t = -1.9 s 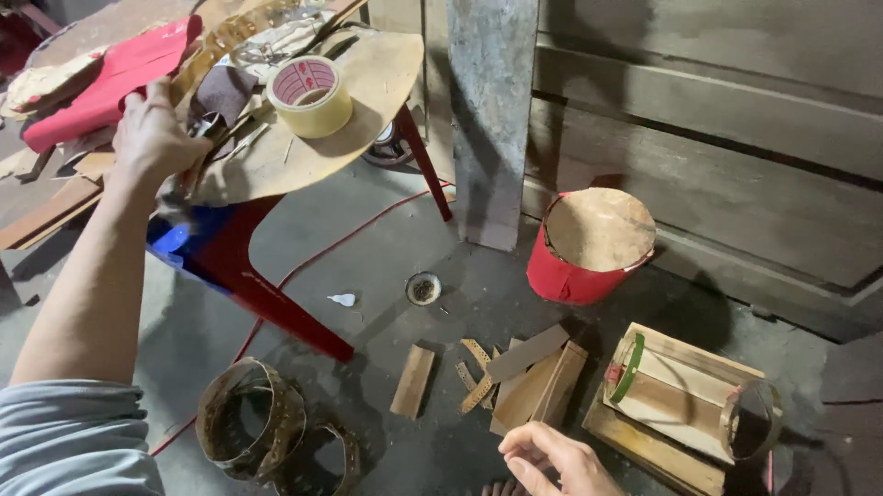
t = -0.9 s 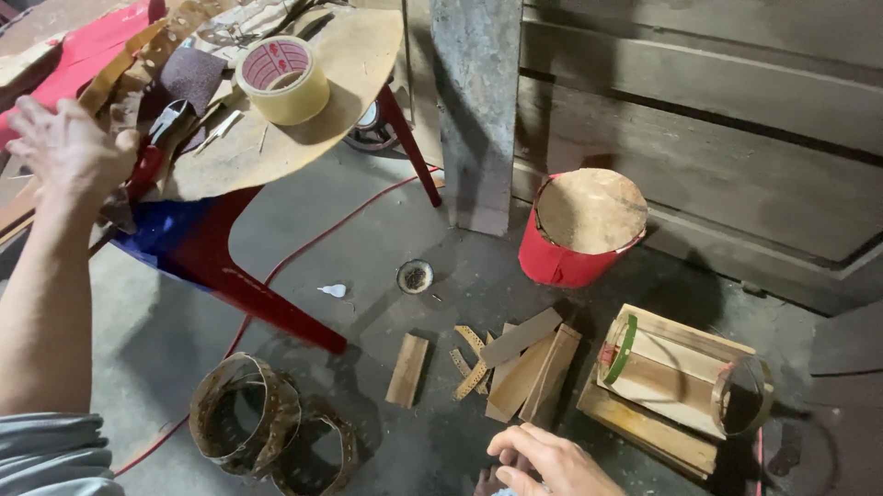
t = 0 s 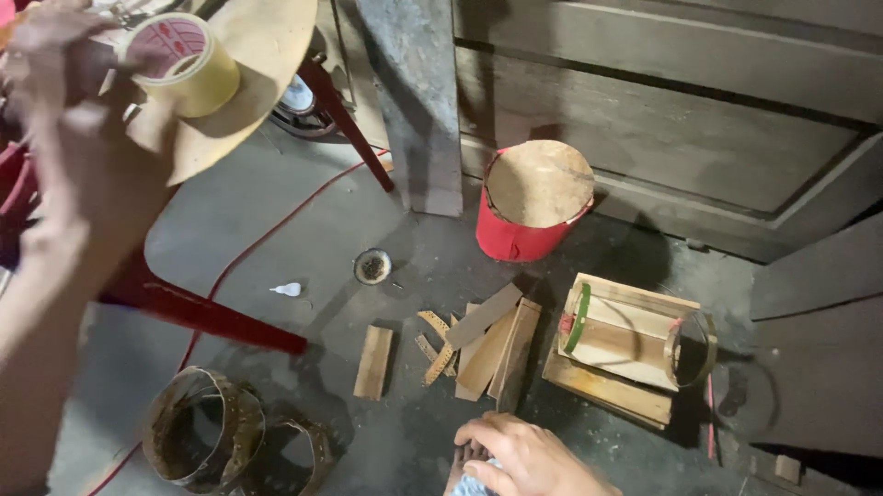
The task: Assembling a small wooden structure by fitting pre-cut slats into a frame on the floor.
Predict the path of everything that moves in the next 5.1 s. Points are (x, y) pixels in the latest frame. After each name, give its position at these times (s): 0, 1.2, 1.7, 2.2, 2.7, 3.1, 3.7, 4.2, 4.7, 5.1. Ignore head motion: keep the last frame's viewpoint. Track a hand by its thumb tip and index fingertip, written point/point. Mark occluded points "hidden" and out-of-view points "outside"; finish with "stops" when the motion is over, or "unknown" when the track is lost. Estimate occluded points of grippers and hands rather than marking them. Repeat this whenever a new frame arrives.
bunch of curved perforated strips: (436, 346) (436, 346) (436, 346) (436, 346) (433, 323) (428, 323) (422, 318) (436, 287) (565, 313) (580, 327)
flat gray-brown slat: (483, 316) (498, 293) (503, 288) (510, 293) (544, 273) stops
left hand: (166, 93)/(148, 52) (468, 318)/(464, 307) (473, 327)/(467, 307) (484, 348)/(462, 333) (442, 366)/(422, 338) (417, 357)/(408, 334) (413, 339)/(408, 329) (429, 316)/(434, 296) (531, 359)/(554, 342) (547, 347)/(565, 329)
right hand: (475, 470)/(465, 446) (604, 372)/(602, 346) (599, 377)/(594, 352) (588, 376)/(581, 352) (583, 398)/(577, 369) (576, 404)/(569, 379) (567, 415)/(559, 388) (571, 400)/(564, 380) (594, 343)/(629, 296) (602, 362)/(602, 353)

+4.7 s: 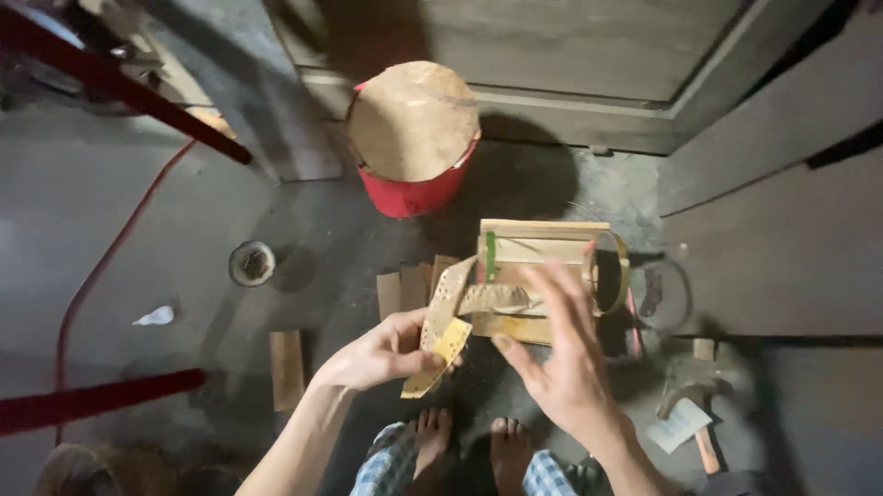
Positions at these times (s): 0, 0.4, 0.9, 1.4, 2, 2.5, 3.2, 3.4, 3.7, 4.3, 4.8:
bunch of curved perforated strips: (453, 314) (477, 319) (490, 345) (552, 301) (527, 312) (488, 345) (482, 333) (478, 330) (464, 332) (465, 333) (464, 340)
left hand: (435, 364)/(458, 335) (448, 347)/(467, 317) (448, 364)/(478, 323) (399, 292)/(432, 280) (408, 296)/(418, 268) (457, 357)/(473, 316) (449, 364)/(472, 296) (444, 351)/(472, 297) (428, 336)/(464, 304) (415, 329)/(437, 290) (438, 350)/(462, 314)
right hand: (496, 334)/(524, 271) (519, 335)/(518, 324) (516, 336)/(509, 322) (612, 309)/(605, 289) (583, 316)/(571, 300) (527, 332)/(517, 322) (501, 347)/(492, 333) (501, 350)/(489, 330) (503, 355)/(489, 327) (514, 351)/(498, 324) (513, 354)/(495, 323)

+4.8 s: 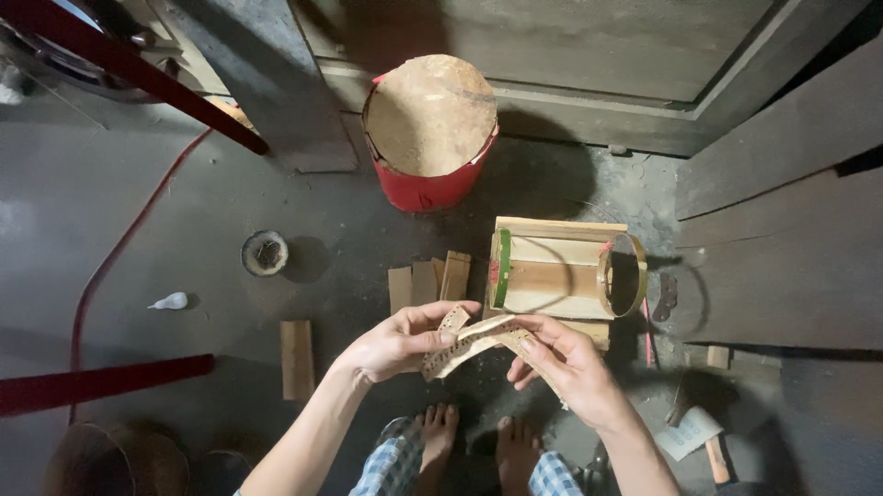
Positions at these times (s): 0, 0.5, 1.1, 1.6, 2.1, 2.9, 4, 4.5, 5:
bunch of curved perforated strips: (476, 335) (471, 339) (302, 262) (320, 262) (325, 264) stops
left hand: (450, 345)/(475, 309) (447, 358)/(457, 336) (287, 280)/(288, 270) (312, 272)/(312, 267) (311, 273)/(311, 274) (302, 267)/(297, 272) (275, 255)/(270, 260) (316, 289)/(300, 291) (313, 281)/(294, 288)
right hand: (526, 351)/(508, 319) (521, 351)/(503, 324) (479, 386)/(463, 363) (464, 398)/(450, 376) (463, 397)/(449, 376) (487, 374)/(477, 348) (493, 377)/(482, 352) (504, 379)/(493, 352) (506, 377)/(493, 352)

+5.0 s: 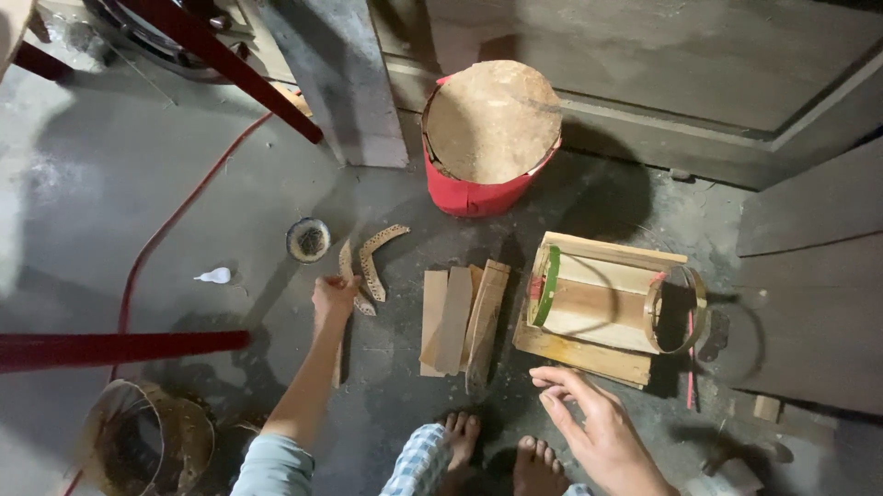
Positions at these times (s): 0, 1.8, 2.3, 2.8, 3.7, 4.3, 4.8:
left hand: (356, 278)/(336, 283) outside unknown

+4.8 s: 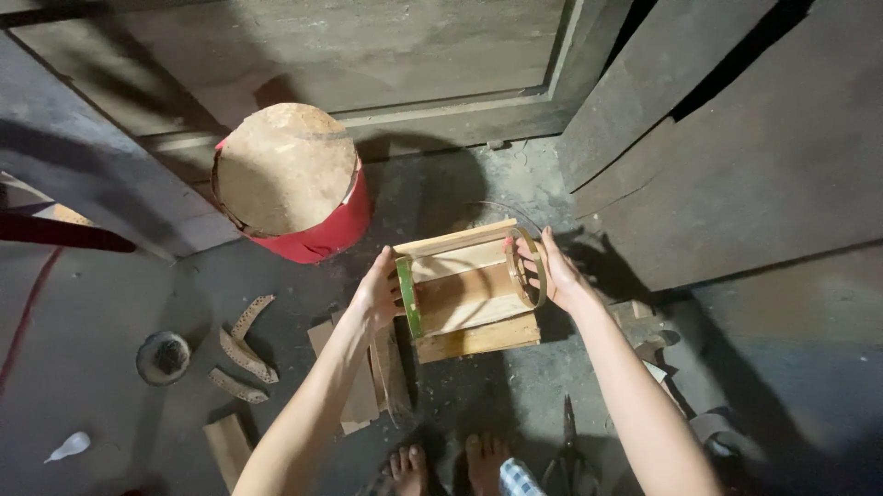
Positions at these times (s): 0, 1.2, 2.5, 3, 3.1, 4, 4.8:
left hand: (386, 242)/(395, 260) (380, 246)/(395, 259) (384, 249)/(403, 262) (370, 243)/(394, 243) (370, 244)/(396, 240) (377, 245)/(401, 240) (381, 247)/(404, 244)
right hand: (552, 219)/(519, 236) (548, 231)/(516, 247) (549, 238)/(520, 248) (557, 224)/(520, 227) (562, 225)/(523, 227) (563, 228)/(527, 228) (554, 246)/(533, 250)

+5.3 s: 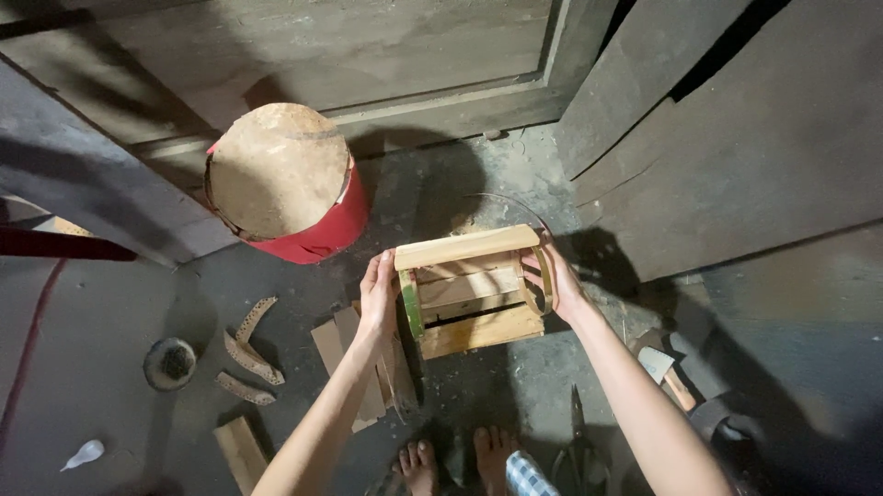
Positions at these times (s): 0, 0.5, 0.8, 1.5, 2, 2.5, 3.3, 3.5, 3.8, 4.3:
right hand: (545, 239)/(531, 244) (544, 232)/(528, 236) (541, 236)/(531, 231) (558, 228)/(532, 236) (562, 233)/(531, 240) (560, 242)/(533, 242) (520, 271)/(528, 263) stops

